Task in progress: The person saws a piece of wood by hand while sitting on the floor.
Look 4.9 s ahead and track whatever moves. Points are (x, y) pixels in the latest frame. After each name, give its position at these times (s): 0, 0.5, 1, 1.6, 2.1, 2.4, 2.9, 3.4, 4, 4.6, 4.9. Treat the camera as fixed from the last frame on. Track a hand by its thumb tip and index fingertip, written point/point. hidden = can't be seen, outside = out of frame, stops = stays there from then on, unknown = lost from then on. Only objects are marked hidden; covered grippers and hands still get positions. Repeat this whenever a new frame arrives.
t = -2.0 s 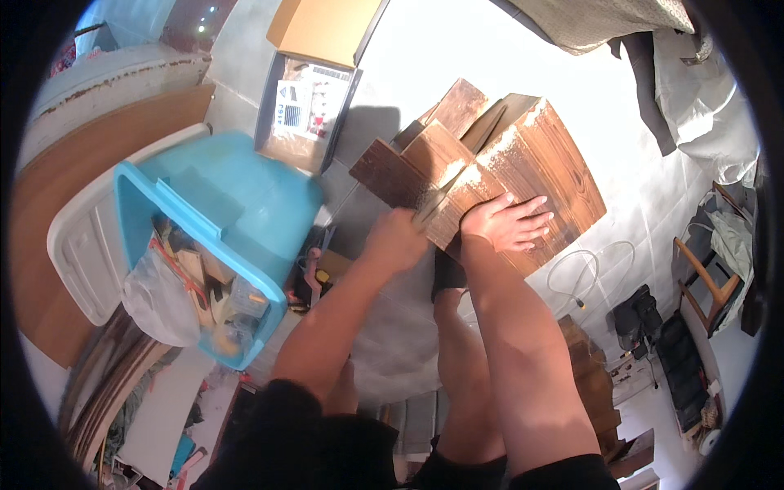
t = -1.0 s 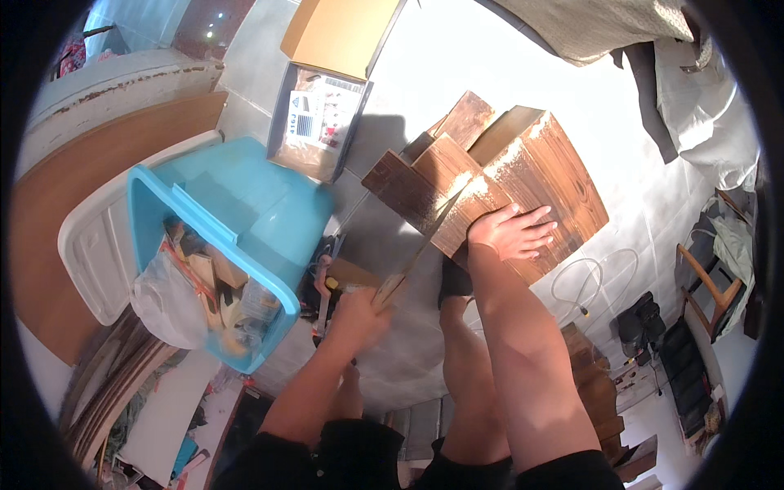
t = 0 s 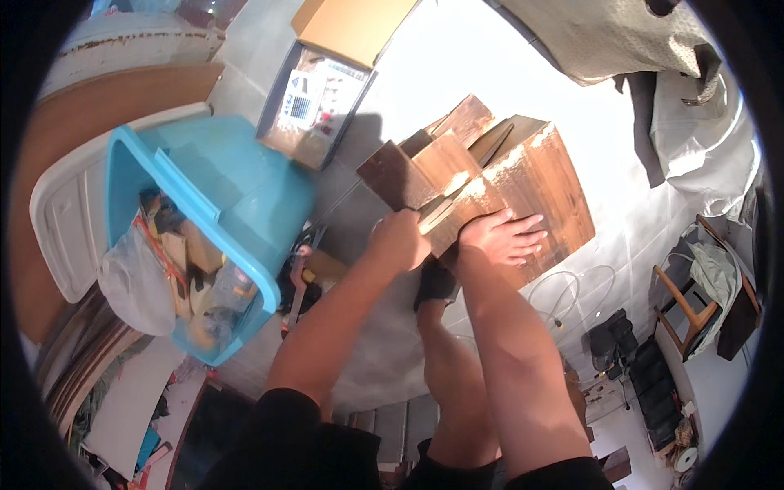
hand saw with wooden handle: (453, 196) (438, 223) (403, 258) (423, 231) (415, 251) (449, 195) (448, 178) (406, 178) (400, 231) (396, 226) (403, 218)
left hand: (422, 236)/(413, 229) (413, 262)/(407, 261) (373, 298)/(367, 299) (393, 267)/(385, 262) (380, 291)/(372, 284) (424, 238)/(419, 234) (423, 212)/(418, 209) (395, 228)/(389, 227) (391, 272)/(389, 272) (381, 270)/(374, 268) (382, 257)/(373, 254)
right hand: (510, 210)/(542, 218) (517, 214)/(547, 223) (517, 216)/(548, 225) (511, 213)/(544, 220) (511, 212)/(543, 220) (510, 210)/(543, 220) (507, 197)/(542, 204) (471, 266)/(502, 232) (499, 275)/(533, 249) (514, 256)/(551, 276) (495, 229)/(534, 236)

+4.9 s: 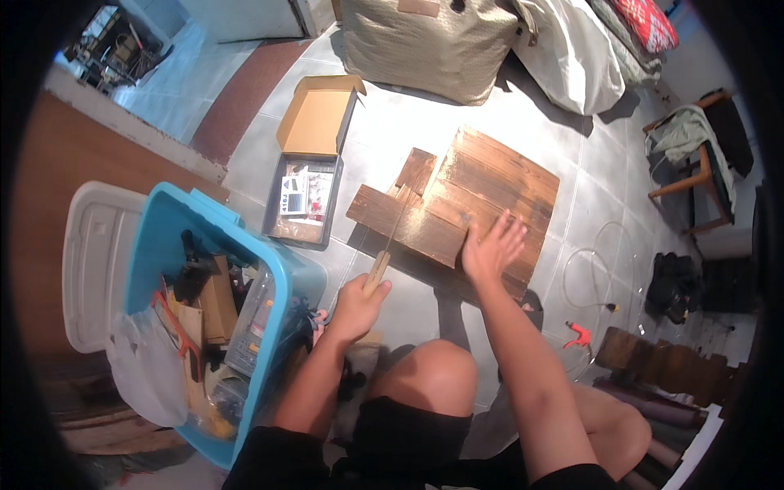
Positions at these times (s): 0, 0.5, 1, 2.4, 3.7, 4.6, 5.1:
hand saw with wooden handle: (391, 239) (401, 240) (400, 254) (380, 288) (379, 294) (383, 287) (387, 272)
left hand: (387, 283)/(380, 291) (396, 283)/(392, 294) (390, 297)/(386, 303) (378, 317)/(373, 319) (377, 323)/(373, 324) (378, 316)/(375, 317) (381, 305)/(373, 314)
right hand: (476, 226)/(511, 212) (465, 202)/(491, 186) unknown

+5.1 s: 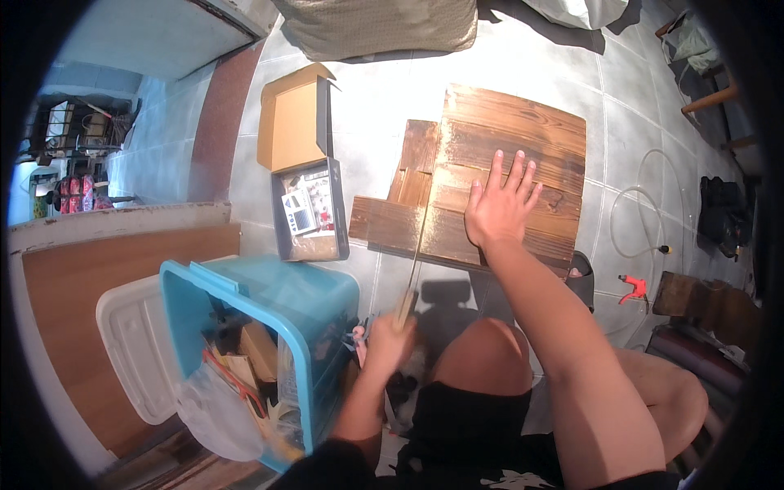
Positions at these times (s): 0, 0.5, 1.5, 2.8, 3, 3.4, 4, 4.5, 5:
hand saw with wooden handle: (413, 274) (422, 237) (421, 254) (411, 300) (421, 238) (418, 242) (407, 311) (411, 307) (421, 232)
left hand: (413, 312)/(408, 321) (421, 282)/(416, 289) (420, 304)/(416, 306) (417, 328)/(410, 329) (418, 299)/(411, 305) (417, 302)/(411, 305) (411, 338)/(407, 338) (415, 327)/(411, 323) (417, 293)/(412, 296)

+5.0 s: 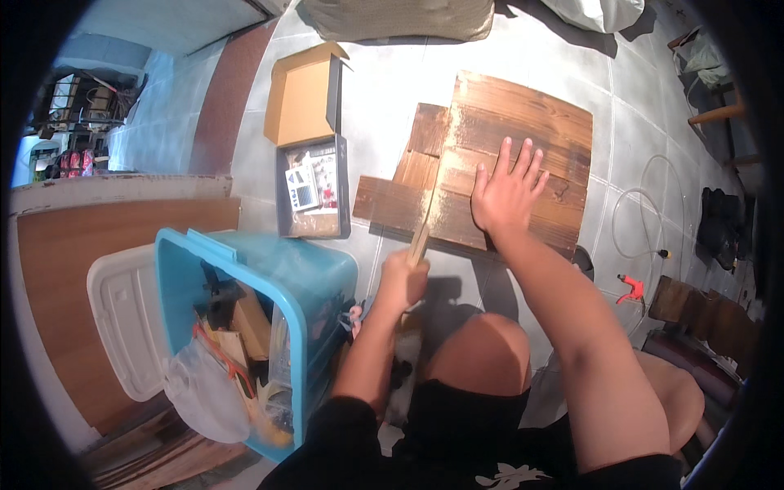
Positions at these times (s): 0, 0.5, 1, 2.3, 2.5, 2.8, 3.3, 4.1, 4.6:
hand saw with wooden handle: (428, 216) (422, 253) (406, 293) (415, 274) (425, 270) (441, 222) (431, 280) (437, 296) (442, 288)
left hand: (420, 276)/(415, 279) (420, 300)/(415, 304) (412, 324)/(409, 312) (418, 308)/(415, 306) (429, 304)/(427, 306) (431, 286)/(429, 287) (428, 319)/(430, 316) (432, 332)/(432, 321) (431, 328)/(434, 327)

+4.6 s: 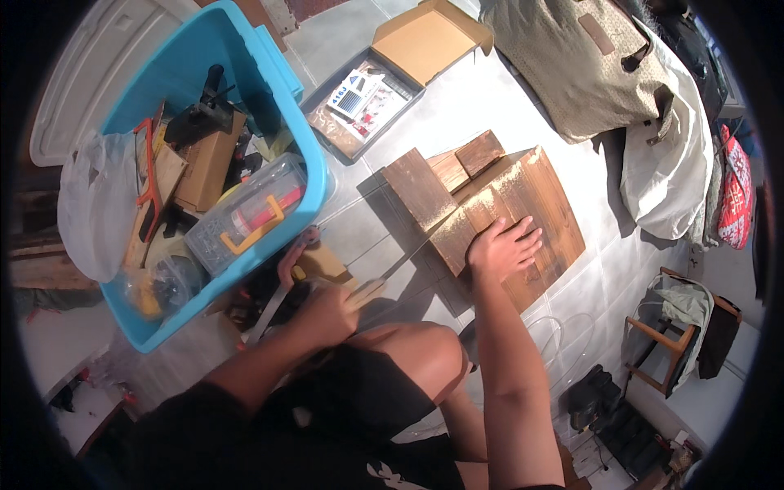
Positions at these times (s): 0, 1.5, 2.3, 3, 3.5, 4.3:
hand saw with wooden handle: (392, 269) (396, 267) (393, 267) (418, 229) (387, 263) (366, 266)
left hand: (359, 295)/(359, 297) (360, 302)/(365, 299) (363, 296)/(357, 292) (370, 278)/(366, 276) (361, 295)/(354, 296) (353, 296)/(349, 296)

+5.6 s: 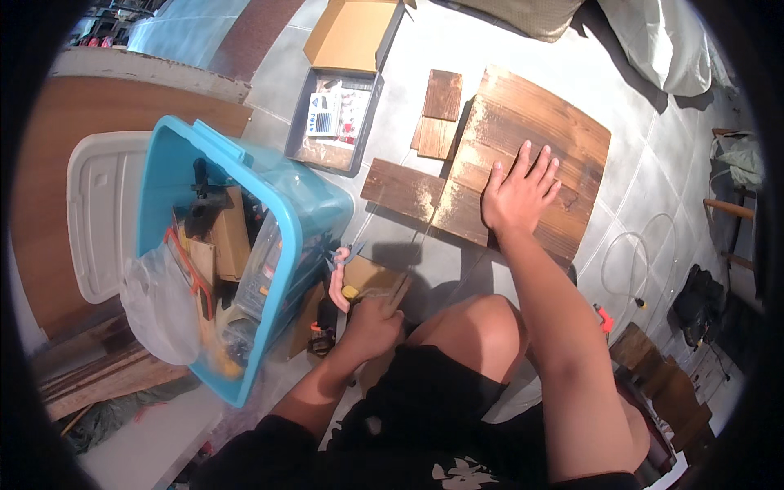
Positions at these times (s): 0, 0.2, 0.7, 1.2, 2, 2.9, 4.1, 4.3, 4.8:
hand saw with wooden handle: (410, 262) (424, 219) (369, 205) (399, 170) (197, 244) hidden hidden hidden hidden
wooden plank box: (524, 164) (524, 164) (524, 164) (524, 164) (524, 164) (524, 164) (508, 168) (533, 175) (608, 297)
left hand: (402, 303)/(402, 301) (410, 267)/(408, 266) (382, 254)/(372, 252) (407, 221)/(396, 211) (223, 255)/(233, 249) (219, 208)/(202, 191) (396, 152)/(407, 159) (445, 157)/(460, 166) (465, 225)/(493, 255)

